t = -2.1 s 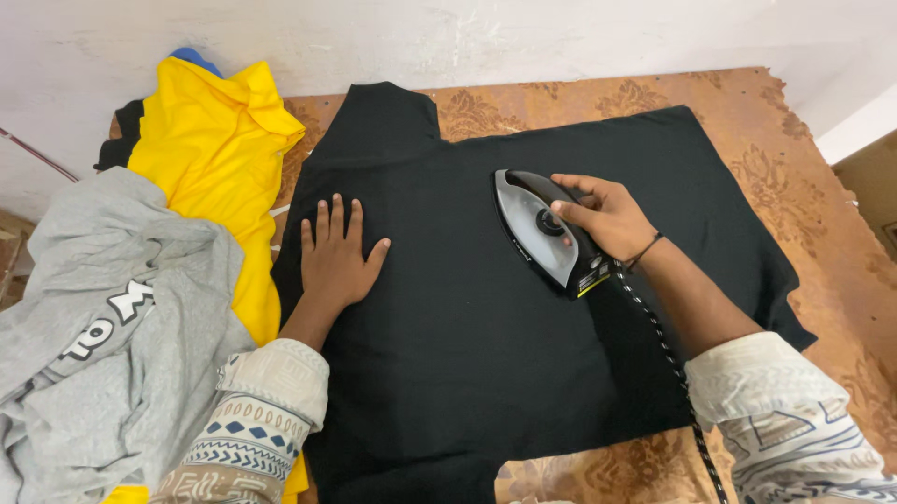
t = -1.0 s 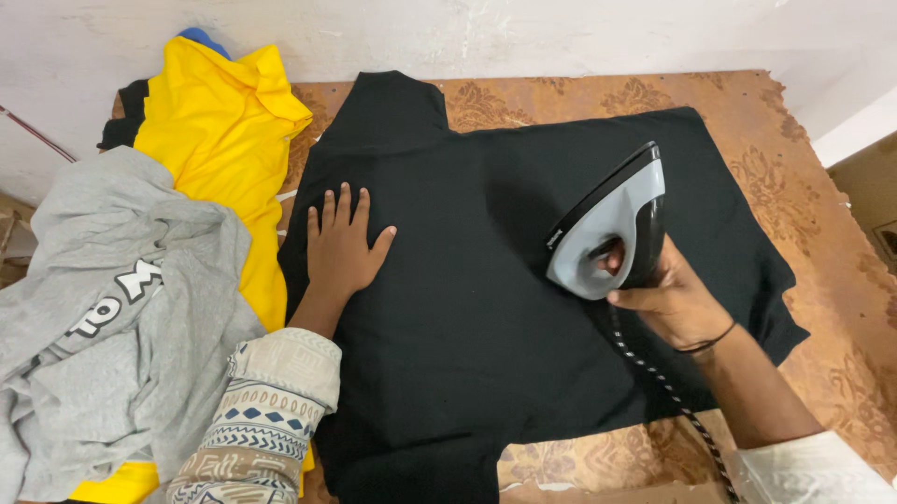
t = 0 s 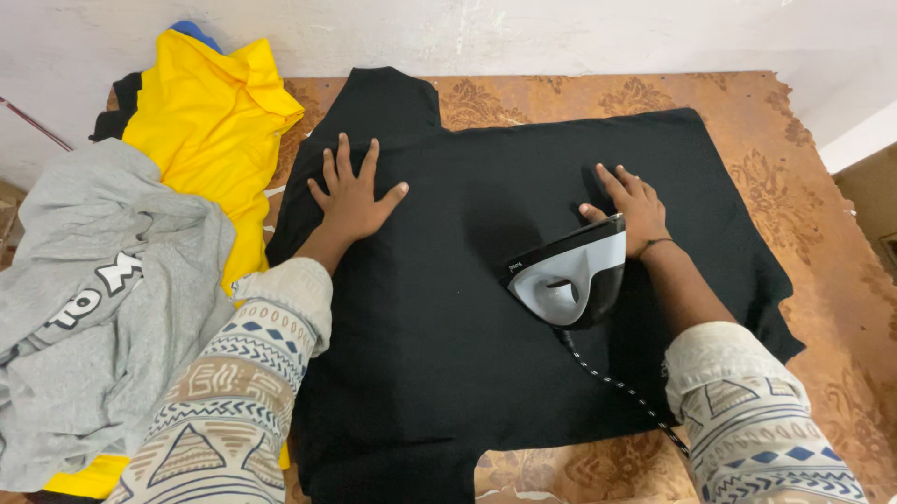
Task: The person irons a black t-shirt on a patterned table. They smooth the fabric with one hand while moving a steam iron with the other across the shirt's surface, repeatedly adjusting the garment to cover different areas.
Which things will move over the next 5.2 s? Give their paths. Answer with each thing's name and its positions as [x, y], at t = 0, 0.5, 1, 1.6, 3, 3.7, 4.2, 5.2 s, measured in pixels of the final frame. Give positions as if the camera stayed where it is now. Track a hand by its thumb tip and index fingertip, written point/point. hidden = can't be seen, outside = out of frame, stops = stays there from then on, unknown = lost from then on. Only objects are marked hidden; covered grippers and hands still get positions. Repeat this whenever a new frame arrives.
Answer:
black and grey iron: [572, 276] [572, 276] [572, 276] [572, 276] [572, 276] [554, 199] [489, 284] [590, 223]
black t-shirt: [498, 284] [496, 232] [496, 213] [496, 224] stops
left hand: [404, 189]/[372, 143] [417, 130]/[383, 90] [432, 130]/[405, 79] [367, 271]/[325, 222] [389, 295]/[361, 237] [386, 284]/[364, 235] [426, 266]/[402, 216] [422, 265]/[402, 216]
right hand: [584, 210]/[601, 167] [579, 141]/[594, 111] [631, 102]/[644, 78] [757, 267]/[767, 254] [704, 341]/[755, 266] [558, 269]/[564, 246] [485, 275]/[475, 247] [600, 194]/[595, 176]

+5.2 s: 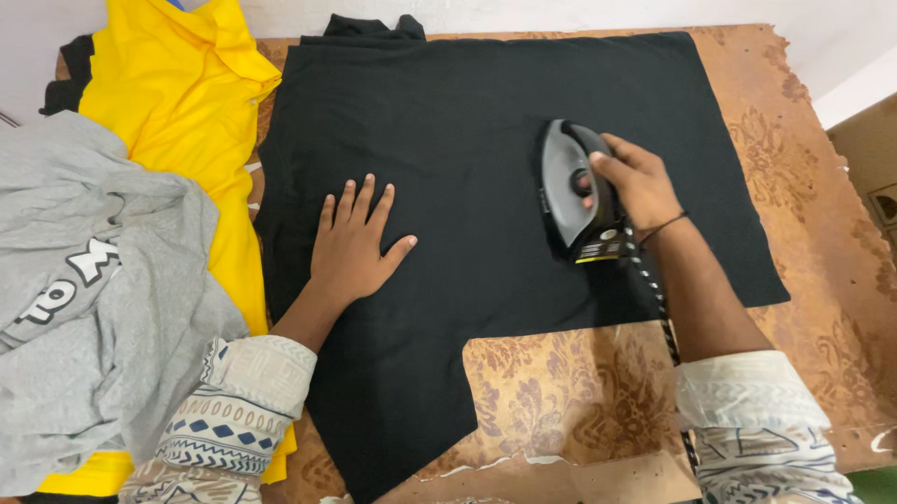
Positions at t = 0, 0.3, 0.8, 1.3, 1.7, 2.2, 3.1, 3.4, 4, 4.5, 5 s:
black and grey iron: [583, 190] [695, 189] [648, 258] [677, 268] [679, 267] [638, 258] [539, 267] [499, 261] [466, 271] [352, 258] [424, 244]
left hand: [411, 240]/[386, 188] [412, 240]/[386, 189] [414, 240]/[387, 187] [412, 238]/[385, 187] [411, 241]/[386, 188] [412, 235]/[382, 187] [580, 254]/[506, 204] [534, 245]/[478, 196] [481, 237]/[448, 196] [356, 226]/[326, 190] [449, 217]/[411, 175]
right hand: [595, 159]/[587, 140] [720, 151]/[708, 141] [675, 238]/[676, 208] [706, 248]/[700, 221] [710, 252]/[701, 222] [674, 237]/[660, 208] [608, 199]/[620, 163] stops

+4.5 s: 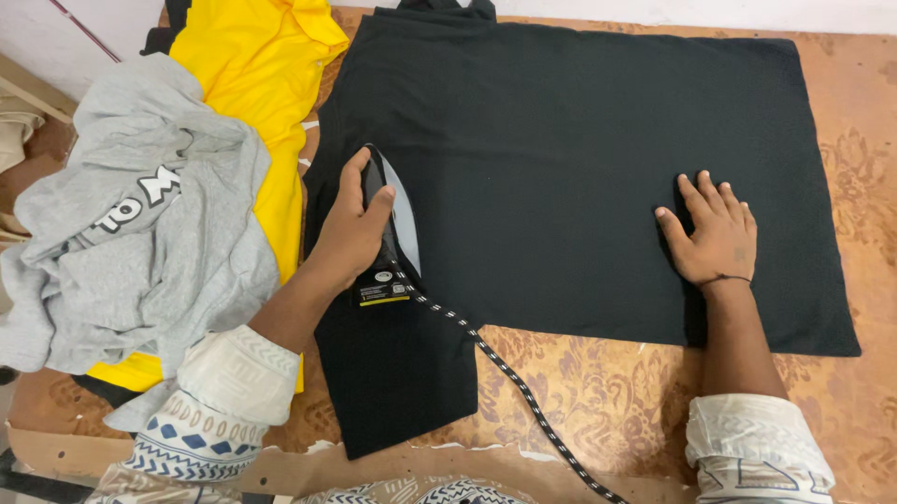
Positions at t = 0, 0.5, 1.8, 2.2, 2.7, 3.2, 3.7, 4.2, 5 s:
black and grey iron: [384, 224] [456, 222] [438, 176] [453, 217] [409, 236] [351, 219] [427, 266] [430, 272] [448, 215]
left hand: [391, 192]/[370, 152] [485, 198]/[455, 150] [457, 140]/[433, 104] [472, 195]/[458, 149] [425, 219]/[417, 169] [362, 192]/[335, 148] [445, 254]/[413, 195] [448, 256]/[418, 199] [462, 189]/[440, 144]
right hand: [660, 210]/[683, 177] [663, 209]/[685, 177] [663, 210]/[686, 178] [662, 211]/[682, 178] [668, 209]/[689, 177] [670, 208]/[690, 179] [672, 205]/[688, 181] [676, 206]/[689, 184] [681, 207]/[690, 183]

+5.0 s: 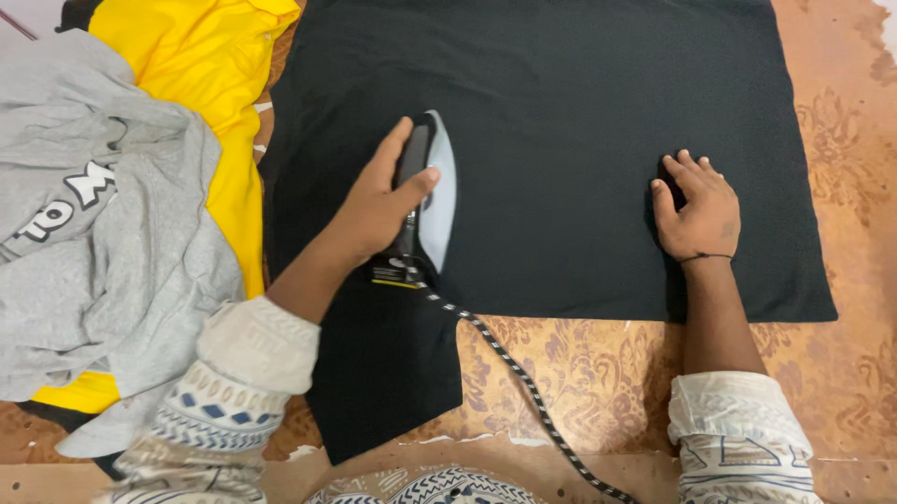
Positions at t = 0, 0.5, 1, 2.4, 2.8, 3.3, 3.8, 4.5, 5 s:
black and grey iron: [419, 200] [390, 196] [458, 207] [684, 181] [771, 191] [642, 271] [820, 274] [645, 212] [487, 307]
left hand: [432, 173]/[406, 124] [406, 159]/[370, 116] [474, 169]/[453, 127] [366, 170]/[340, 122] [365, 168]/[341, 118] [365, 167]/[342, 115] [367, 170]/[344, 121] [363, 170]/[339, 121] [348, 162]/[344, 118]
right hand: [657, 180]/[667, 155] [653, 180]/[665, 154] [656, 177]/[664, 153] [713, 150]/[726, 133] [783, 195]/[819, 180] [658, 297]/[682, 241] [833, 274]/[885, 250] [640, 294]/[665, 237] [515, 360]/[489, 265]

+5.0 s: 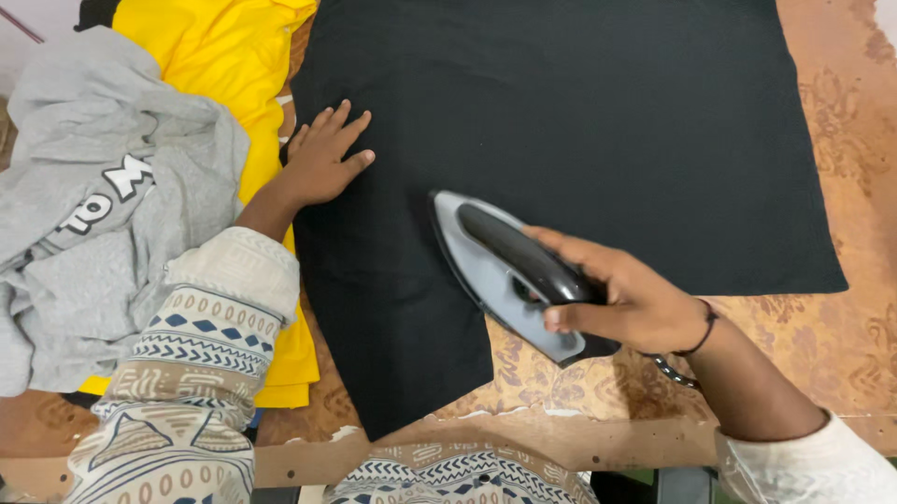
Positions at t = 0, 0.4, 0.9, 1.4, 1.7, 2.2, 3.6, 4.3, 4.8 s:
black and grey iron: [521, 277] [430, 285] [420, 288] [407, 315] [392, 315] [394, 316] [515, 201] [580, 180] [628, 128]
left hand: [371, 157]/[366, 116] [376, 140]/[369, 97] [379, 133]/[372, 88] [379, 132]/[371, 86] [379, 133]/[371, 87] [378, 130]/[371, 86] [390, 151]/[377, 97] [390, 157]/[374, 102] [391, 163]/[373, 107]
right hand: [552, 326]/[521, 238] [436, 308]/[407, 242] [414, 303]/[388, 245] [410, 336]/[378, 274] [390, 332]/[351, 279] [396, 339]/[355, 285] [515, 187]/[511, 136] [585, 141]/[588, 115] [645, 84]/[656, 66]

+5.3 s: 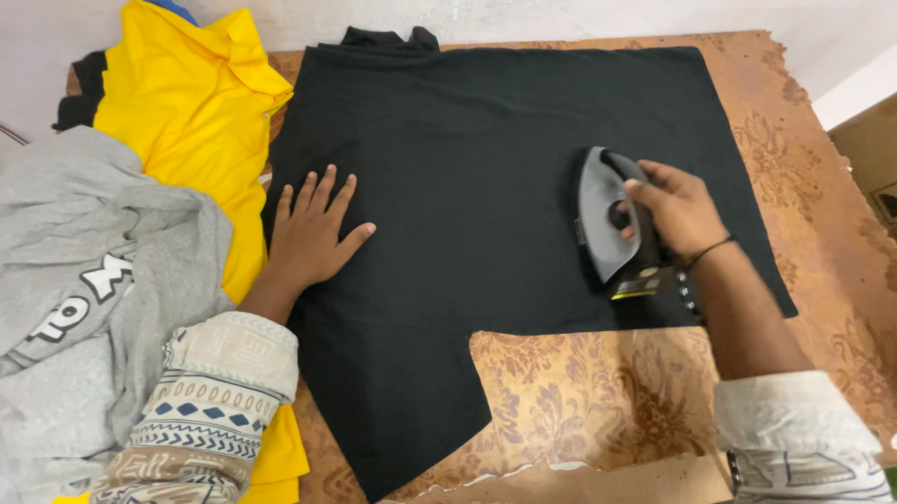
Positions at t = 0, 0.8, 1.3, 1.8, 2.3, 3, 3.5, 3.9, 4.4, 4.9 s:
black and grey iron: [619, 221] [707, 242] [636, 268] [741, 259] [678, 292] [752, 300] [684, 277] [513, 238] [528, 208] [586, 162]
left hand: [370, 228]/[349, 177] [368, 228]/[347, 178] [371, 228]/[350, 176] [369, 227]/[348, 176] [371, 226]/[351, 175] [369, 227]/[349, 176] [373, 228]/[352, 176] [378, 235]/[365, 184] [375, 237]/[374, 188] [377, 237]/[372, 190]
right hand: [631, 186]/[629, 168] [723, 205]/[715, 197] [641, 258]/[648, 217] [758, 233]/[762, 213] [690, 285]/[698, 242] [768, 289]/[777, 257] [710, 264]/[698, 230] [514, 215]/[507, 179] [537, 181]/[529, 149] [591, 137]/[602, 110]

